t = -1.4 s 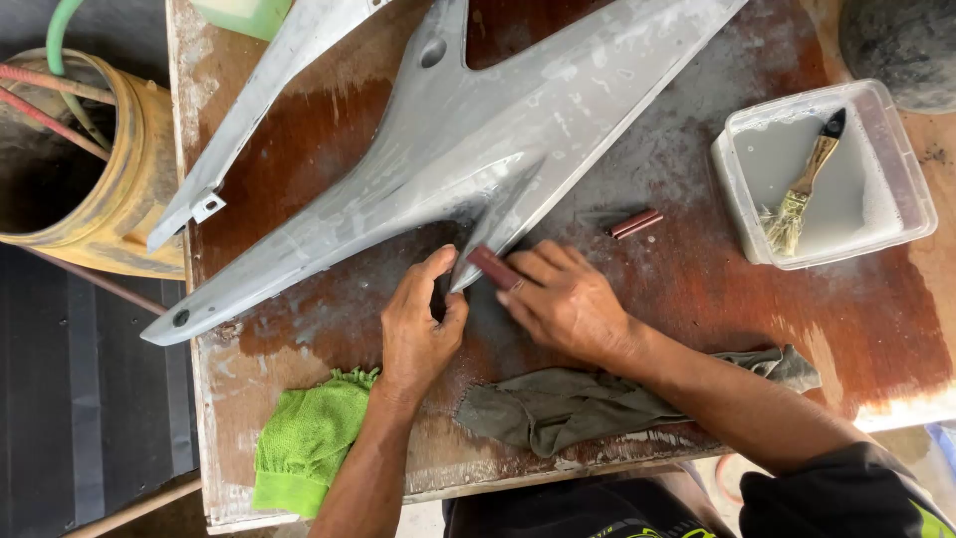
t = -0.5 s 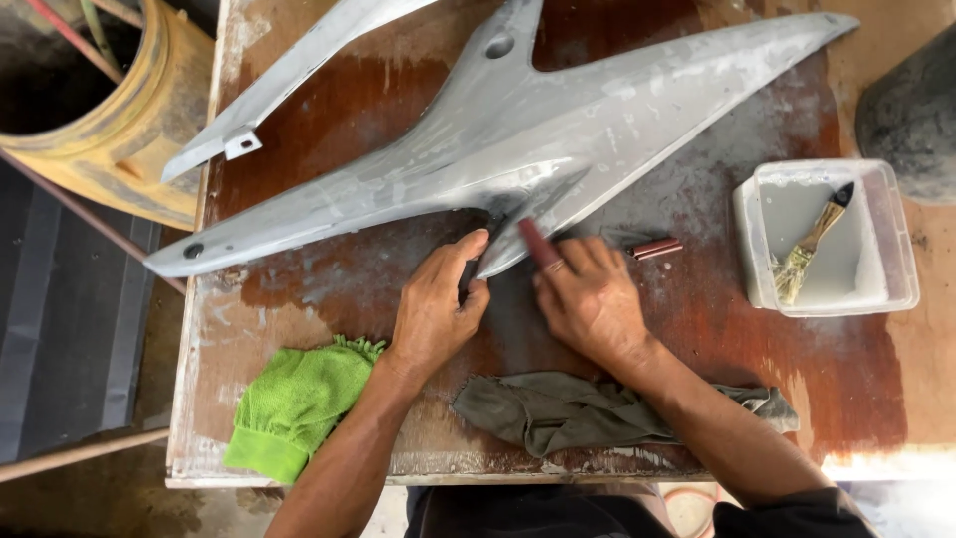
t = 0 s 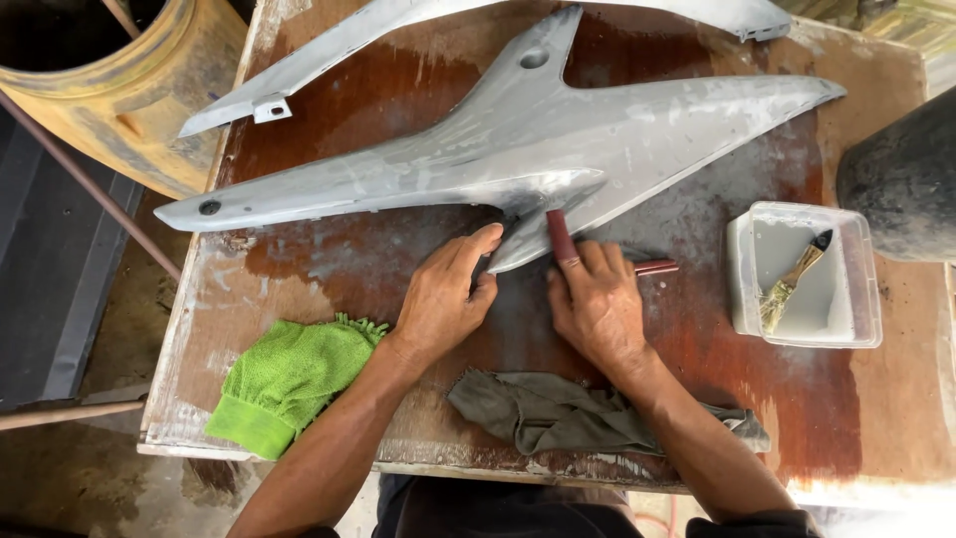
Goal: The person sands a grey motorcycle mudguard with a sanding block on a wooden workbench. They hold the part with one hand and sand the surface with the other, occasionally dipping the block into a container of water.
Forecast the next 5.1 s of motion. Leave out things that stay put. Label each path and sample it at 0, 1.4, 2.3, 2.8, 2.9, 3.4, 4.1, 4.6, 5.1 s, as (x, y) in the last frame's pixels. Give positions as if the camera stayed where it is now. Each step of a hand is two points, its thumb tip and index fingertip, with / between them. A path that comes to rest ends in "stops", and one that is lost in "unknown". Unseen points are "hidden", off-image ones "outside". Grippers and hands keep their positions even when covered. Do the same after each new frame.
maroon sandpaper sanding block: (562, 239) (566, 232) (540, 252) (552, 249) (518, 277) (547, 251) (554, 253) (525, 278) (533, 269)
right hand: (556, 273)/(553, 229) (555, 270)/(559, 252) (544, 283)/(544, 265) (550, 278)/(549, 249) (527, 307)/(524, 287) (551, 284)/(549, 262) (548, 283)/(550, 255) (534, 301)/(518, 262) (538, 296)/(527, 263)

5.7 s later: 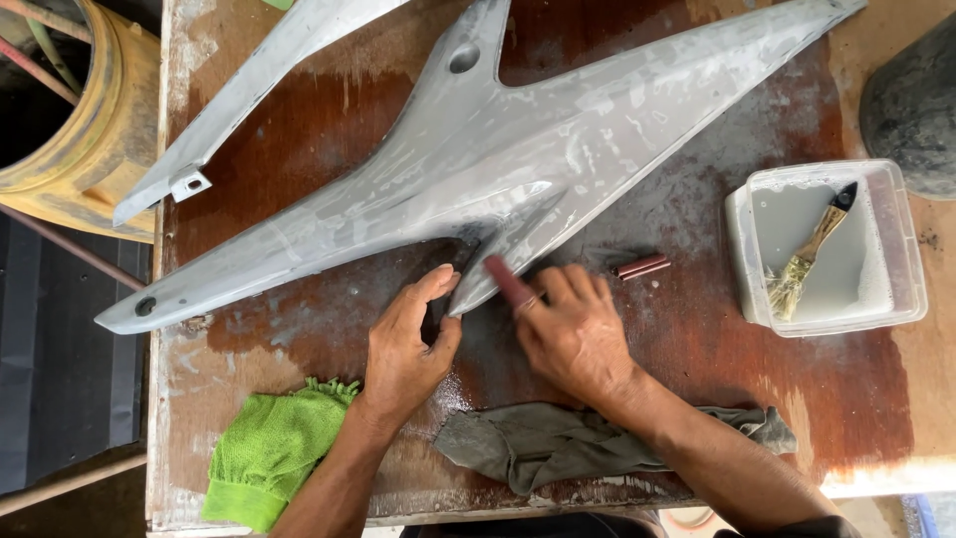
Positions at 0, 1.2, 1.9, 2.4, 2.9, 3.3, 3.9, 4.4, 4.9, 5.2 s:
maroon sandpaper sanding block: (508, 282) (552, 236) (564, 225) (550, 234) (533, 245) (524, 252) (546, 244) (547, 235) (771, 174) hidden
left hand: (447, 315)/(448, 268) (445, 313)/(451, 272) (447, 319)/(444, 278) (441, 320)/(439, 274) (442, 322)/(439, 276) (443, 324)/(441, 278) (447, 324)/(446, 280) (469, 330)/(479, 276) (697, 295)/(716, 244) (772, 236)/(767, 189)
right hand: (520, 307)/(510, 288) (555, 273)/(546, 235) (572, 261)/(562, 220) (560, 267)/(545, 214) (540, 265)/(528, 236) (532, 270)/(525, 254) (548, 266)/(552, 264) (537, 274)/(544, 233) (758, 204)/(762, 216) (778, 224)/(777, 209)

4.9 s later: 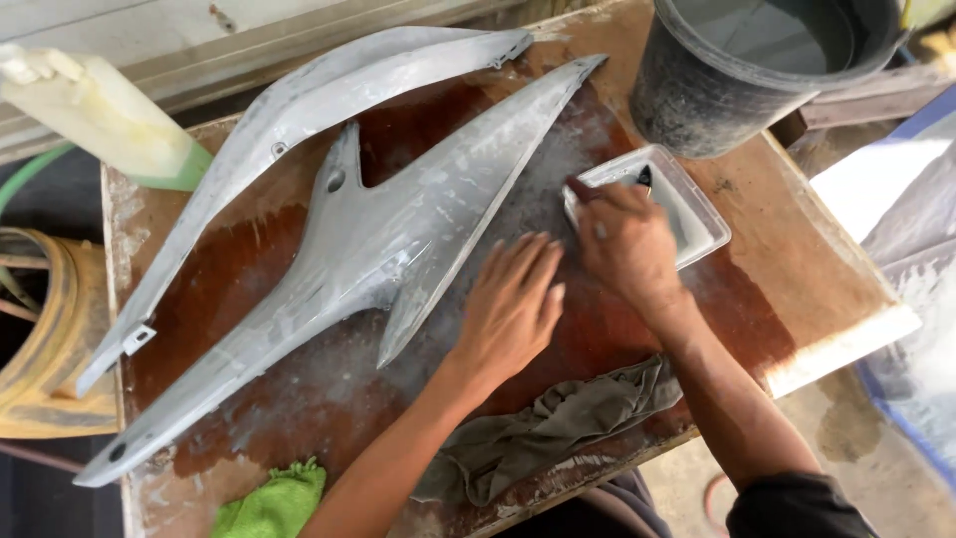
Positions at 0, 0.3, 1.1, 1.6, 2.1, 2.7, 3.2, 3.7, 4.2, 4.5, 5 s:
maroon sandpaper sanding block: (581, 190) hidden hidden (481, 255) (439, 294) (424, 334) (427, 325) (435, 303) (444, 288) (437, 307) (435, 303)
left hand: (561, 285)/(560, 245) (609, 232)/(594, 202) (606, 233)/(589, 245) (445, 276)/(441, 246) (414, 337)/(398, 302) (414, 337)/(393, 300) stops
right hand: (582, 211)/(591, 219) (622, 226)/(619, 216) (615, 225)/(630, 230) (478, 278)/(481, 273) (439, 315)/(432, 291) (433, 334)/(420, 316) (433, 324)/(426, 309) (435, 322)/(432, 308) (445, 305)/(447, 298) (439, 322)/(435, 309) (436, 320)/(441, 315)

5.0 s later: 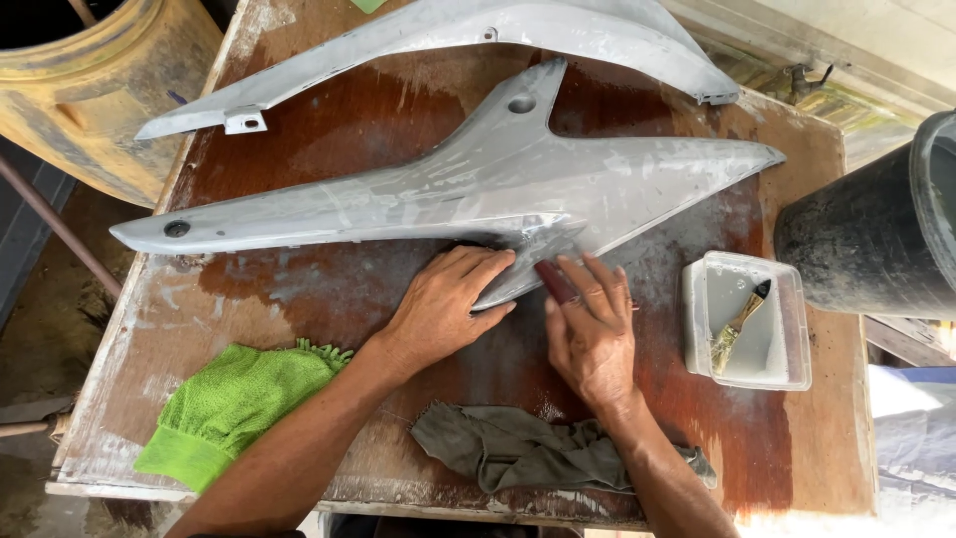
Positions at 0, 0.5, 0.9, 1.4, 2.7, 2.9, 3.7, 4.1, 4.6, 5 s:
maroon sandpaper sanding block: (554, 281) (550, 281) (551, 280) (557, 274) (585, 254) (544, 284) (551, 276) (537, 276) (507, 293) (498, 305)
left hand: (507, 302)/(516, 254) (506, 305)/(513, 248) (503, 309)/(514, 249) (506, 307)/(513, 250) (512, 300)/(527, 260) (513, 300)/(525, 260) (521, 308)/(520, 255) (513, 305)/(509, 242) (498, 311)/(505, 236) (492, 313)/(503, 235)
right hand: (550, 297)/(549, 295) (548, 298)/(545, 296) (545, 295)/(544, 296) (552, 291)/(548, 289) (575, 272)/(576, 260) (537, 302)/(535, 286) (540, 295)/(541, 273) (534, 290)/(534, 288) (506, 308)/(506, 311) (494, 320)/(504, 330)

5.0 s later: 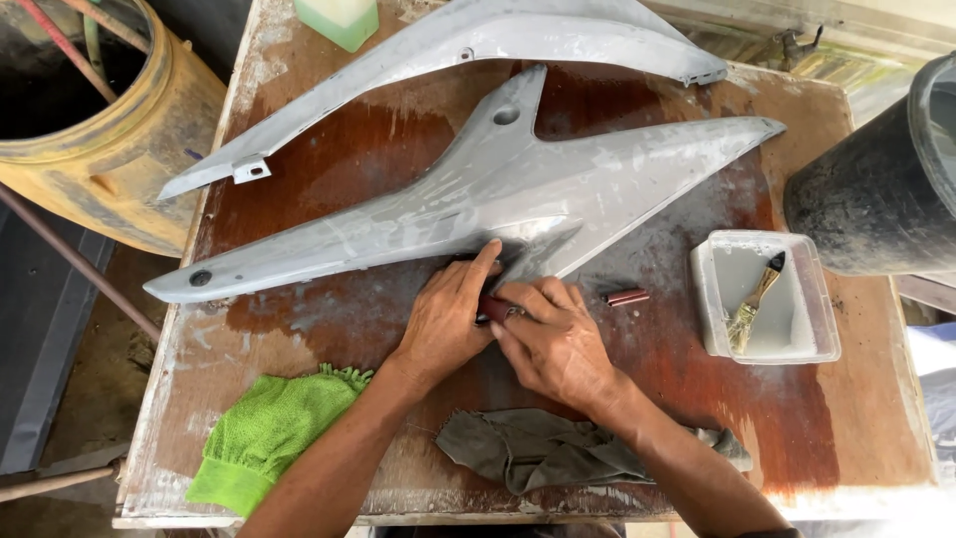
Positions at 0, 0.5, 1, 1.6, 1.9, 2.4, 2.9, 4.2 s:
maroon sandpaper sanding block: (496, 309) (498, 305) (502, 294) (542, 255) (535, 262) (556, 250) (560, 251) (562, 264)
right hand: (493, 325)/(506, 333) (495, 320)/(519, 336) (499, 310)/(521, 327) (538, 267)/(556, 290) (539, 274)/(551, 291) (550, 262)/(563, 282) (559, 265)/(568, 278) (557, 284)/(569, 294)

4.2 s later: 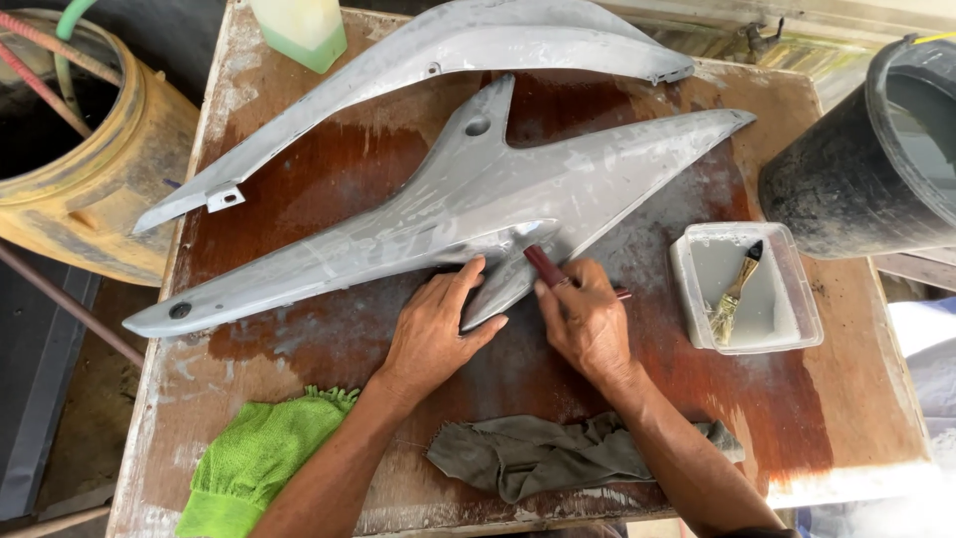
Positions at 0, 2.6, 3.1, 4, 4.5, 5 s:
maroon sandpaper sanding block: (544, 266) (519, 291) (506, 306) (520, 287) (527, 279) (521, 284)
right hand: (540, 286)/(554, 295) (513, 320)/(515, 318) (513, 324)/(511, 319) (526, 305)/(528, 305) stops

